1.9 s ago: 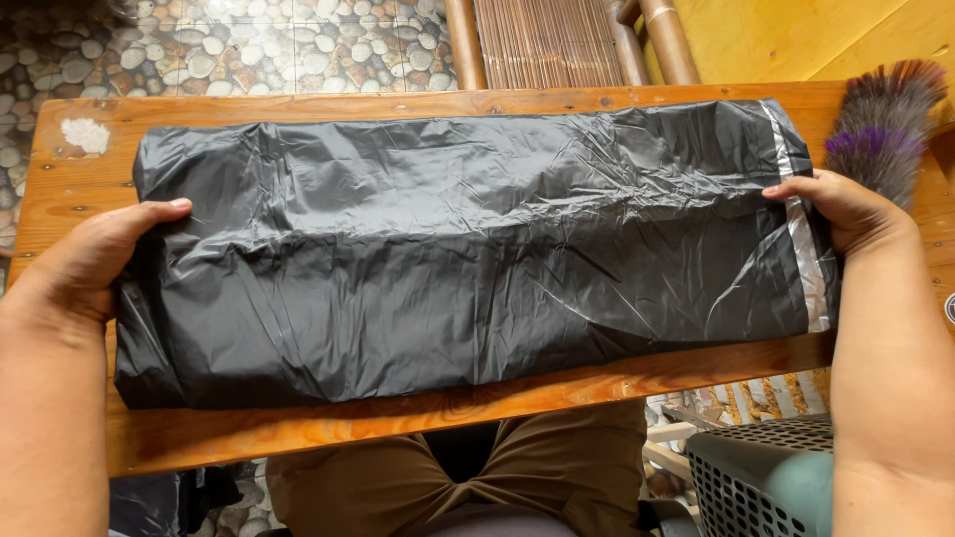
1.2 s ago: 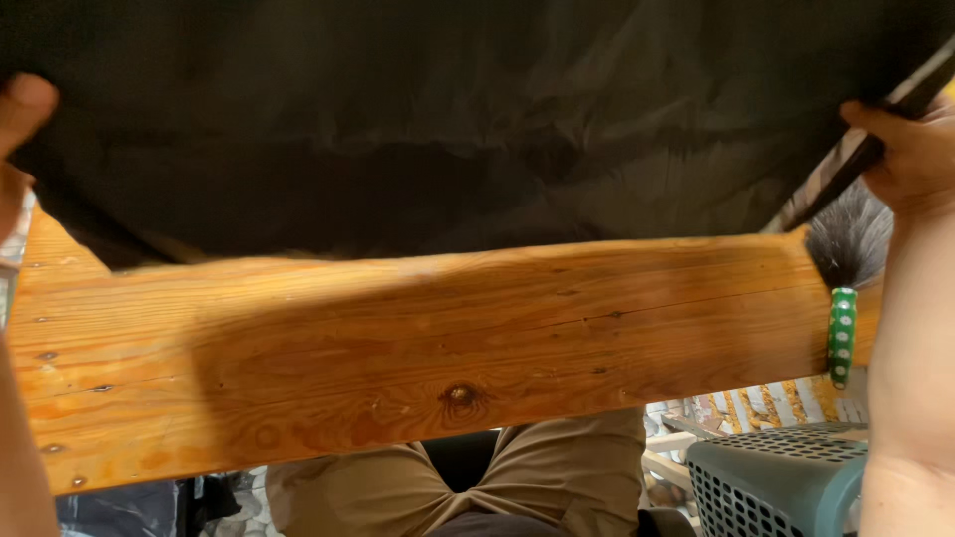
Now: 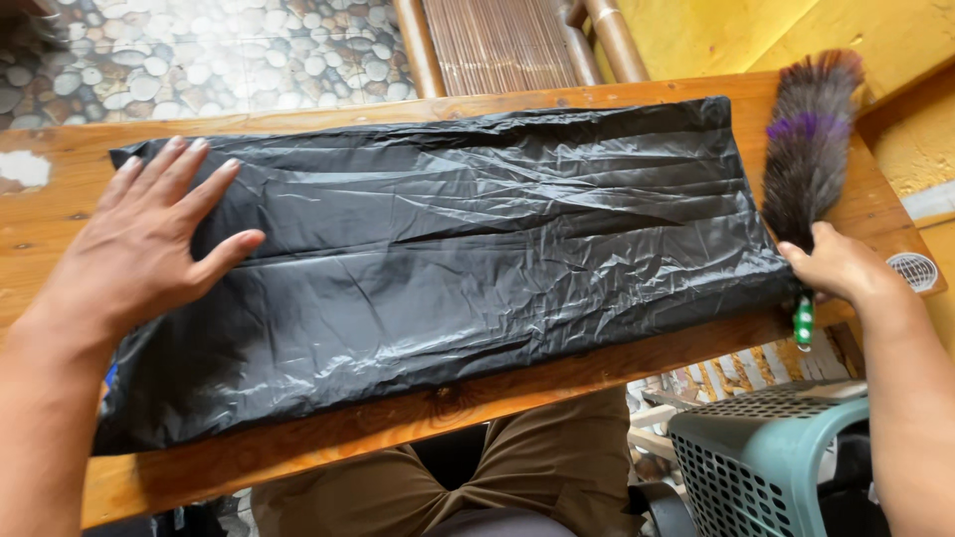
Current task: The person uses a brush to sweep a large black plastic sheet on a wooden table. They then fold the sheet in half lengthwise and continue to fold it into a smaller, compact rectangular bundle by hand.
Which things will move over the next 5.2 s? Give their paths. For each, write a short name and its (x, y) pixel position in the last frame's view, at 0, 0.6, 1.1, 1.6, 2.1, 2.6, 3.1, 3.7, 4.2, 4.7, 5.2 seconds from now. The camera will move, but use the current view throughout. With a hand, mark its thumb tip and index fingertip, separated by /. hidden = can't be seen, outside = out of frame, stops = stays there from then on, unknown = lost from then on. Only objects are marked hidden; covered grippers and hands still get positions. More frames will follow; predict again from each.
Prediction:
black plastic sheet: (448, 257) (462, 249) (479, 239) (449, 244) (449, 244) (451, 253) (441, 263) (440, 257) (449, 254) (445, 251) (453, 247)
feather duster with green handle: (806, 176) (545, 221) (668, 214) (316, 349) (178, 409) (615, 215) (549, 260) (842, 178) stops
left hand: (251, 245)/(229, 166) (260, 228)/(234, 171) (260, 226)/(228, 169) (170, 176)/(156, 125) (45, 151)/(50, 107) (239, 246)/(208, 194) (238, 245)/(209, 195) (229, 234)/(185, 176) (402, 205)/(372, 153) (382, 207)/(342, 161) (266, 209)/(216, 161)
right hand: (782, 244)/(815, 240) (599, 327)/(594, 259) (694, 313)/(693, 271) (460, 439)/(422, 360) (355, 484)/(315, 400) (667, 335)/(654, 277) (641, 376)/(625, 312) (830, 234)/(849, 208) (452, 196)/(449, 152) (603, 151)/(609, 121) (627, 138)/(637, 112)

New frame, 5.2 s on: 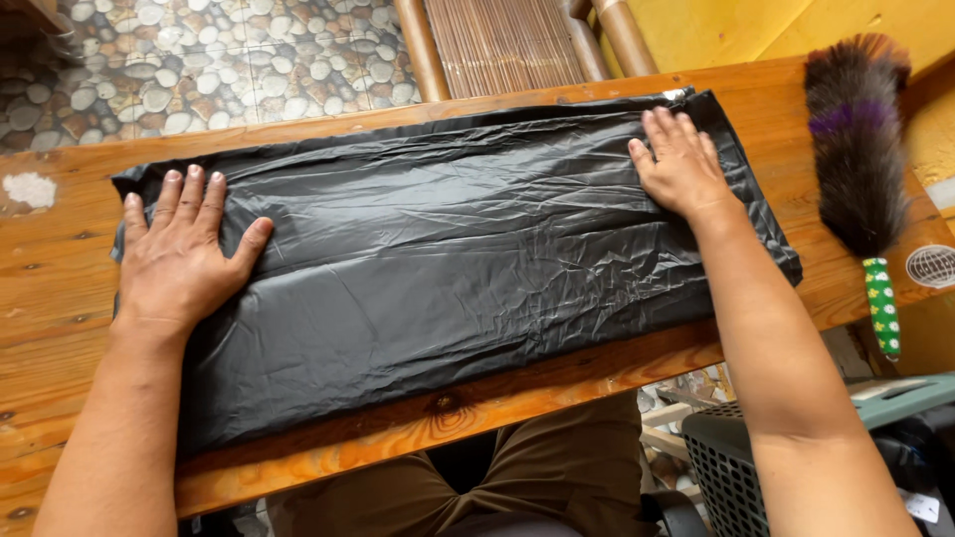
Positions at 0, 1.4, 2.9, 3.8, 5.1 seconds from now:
black plastic sheet: (455, 254) (440, 262) (427, 230) (429, 229) (442, 178)
left hand: (267, 224)/(217, 177) (168, 217)/(126, 163) (82, 381)/(121, 324) (150, 327)/(137, 308) (138, 215)/(113, 278)
right hand: (630, 137)/(640, 109) (724, 128)/(739, 84) (545, 302)/(490, 267) (601, 276)/(554, 241) (733, 112)/(748, 113)

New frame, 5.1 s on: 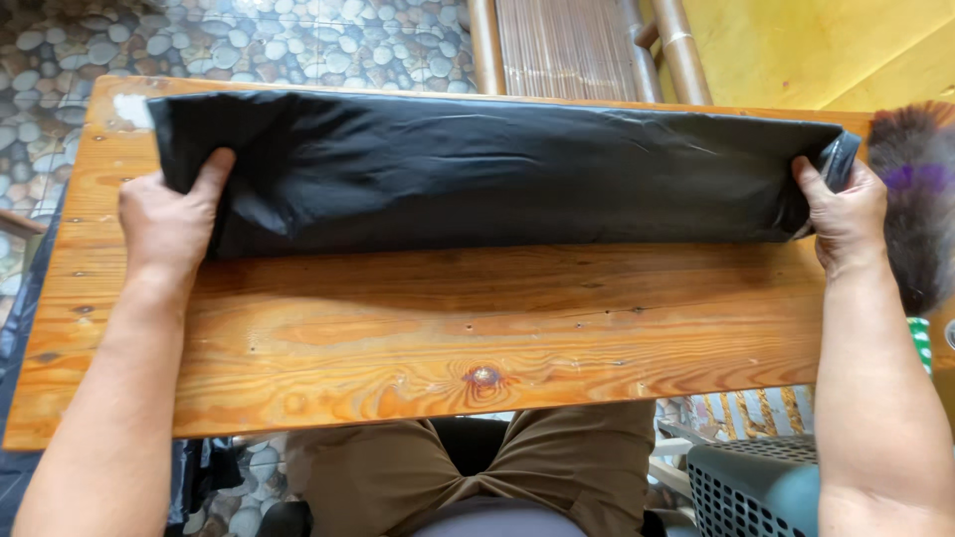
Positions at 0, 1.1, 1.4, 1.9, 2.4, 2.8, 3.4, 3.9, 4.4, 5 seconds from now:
black plastic sheet: (507, 173) (522, 178) (521, 177) (491, 179) (499, 185) (484, 188) (508, 185) (506, 182) stops
left hand: (229, 157)/(196, 210) (265, 161)/(279, 131) (268, 162)/(278, 132) (387, 126)/(367, 108) (477, 172)/(461, 132) (462, 173)/(446, 131) (321, 165)/(284, 116) (315, 166)/(284, 118) (317, 165)/(284, 119) (481, 174)/(463, 118)
right hand: (796, 158)/(810, 161) (758, 161)/(807, 148) (663, 138)/(685, 90) (570, 183)/(575, 137) (630, 167)/(636, 135) (693, 164)/(708, 139) (695, 167)/(710, 139) (707, 154)/(708, 140) (516, 173)/(521, 132) (517, 180)/(524, 138)

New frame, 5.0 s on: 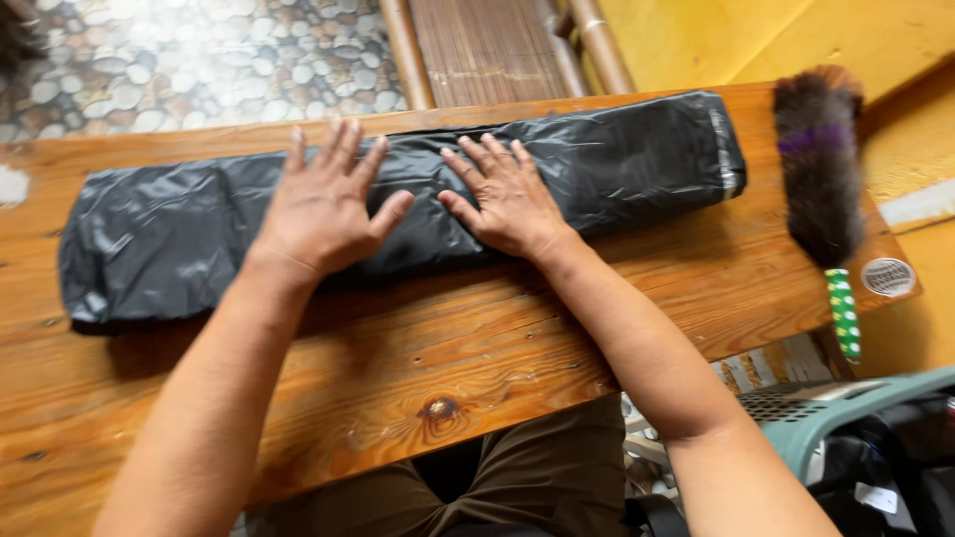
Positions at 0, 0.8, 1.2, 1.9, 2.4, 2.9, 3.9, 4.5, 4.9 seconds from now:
black plastic sheet: (425, 201) (443, 202) (441, 207) (431, 202) (441, 202) (432, 204) (407, 206) stops
left hand: (401, 200)/(375, 143) (426, 219)/(398, 166) (423, 221)/(396, 162) (426, 197)/(387, 154) (430, 205)/(388, 155) (388, 219)/(348, 164) (94, 318)/(87, 311) (89, 301)/(59, 313) (87, 240)/(99, 273)
right hand: (441, 199)/(443, 155) (613, 150)/(618, 120) (628, 144)/(630, 117) (624, 144)/(627, 117) (530, 140)/(535, 102) (439, 197)/(441, 156) (448, 196)/(445, 155) stops

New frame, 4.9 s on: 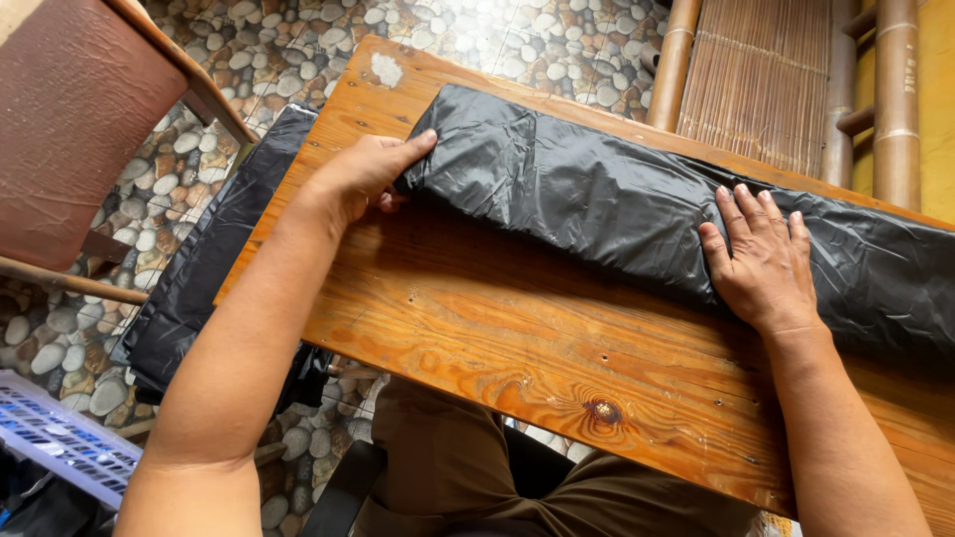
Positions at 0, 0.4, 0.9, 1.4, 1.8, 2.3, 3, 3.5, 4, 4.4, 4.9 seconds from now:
black plastic sheet: (671, 221) (673, 220) (681, 222) (683, 225) (685, 227) (683, 226) (687, 233) (691, 232) (694, 231) (688, 235) (705, 228)
left hand: (432, 131)/(423, 157) (438, 111)/(436, 118) (455, 86)/(442, 109) (467, 67)/(455, 65) (585, 173)/(553, 117) (524, 167)/(511, 112) (518, 171)/(505, 117) (502, 168)/(501, 119) (507, 170)/(498, 117) (520, 171)/(508, 117) (527, 171)/(513, 117)

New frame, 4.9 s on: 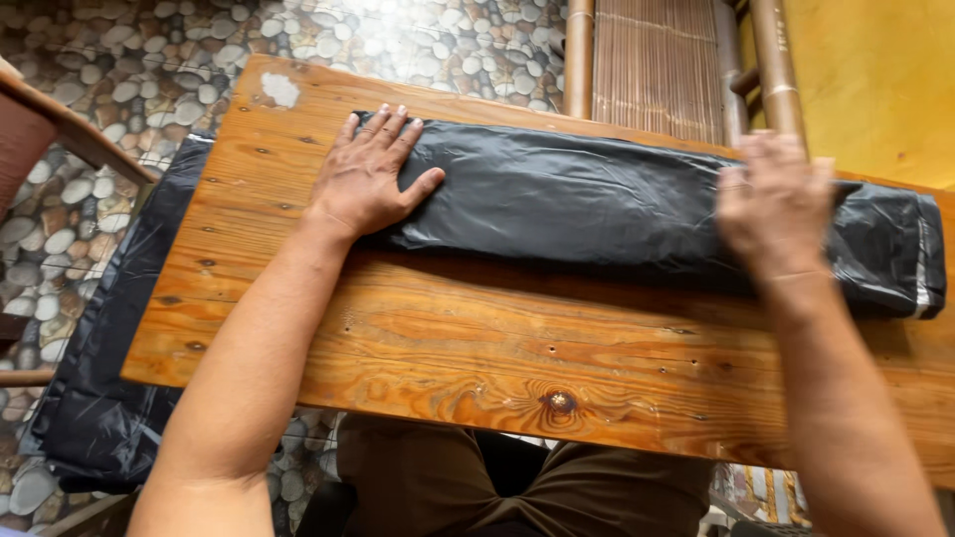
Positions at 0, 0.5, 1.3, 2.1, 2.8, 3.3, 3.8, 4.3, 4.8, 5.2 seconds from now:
black plastic sheet: (619, 204) (631, 206) (631, 210) (646, 211) (663, 213) (681, 218) (683, 215) (687, 218) stops
left hand: (441, 175)/(418, 122) (440, 177)/(418, 123) (334, 170)/(292, 164) (375, 154)/(350, 156) (442, 214)/(415, 159) (449, 230)/(463, 161) (463, 221)/(504, 181) (467, 229)/(504, 192) (523, 187)/(520, 151) (534, 207)/(527, 162)
right hand: (724, 173)/(738, 145) (444, 181)/(451, 140) (445, 184)/(450, 147) (447, 182)/(451, 145) (447, 184)/(452, 146) (501, 149)/(498, 119) (490, 142)/(541, 102) (516, 150)/(514, 130) (516, 150)/(518, 133) (579, 118)/(571, 88)

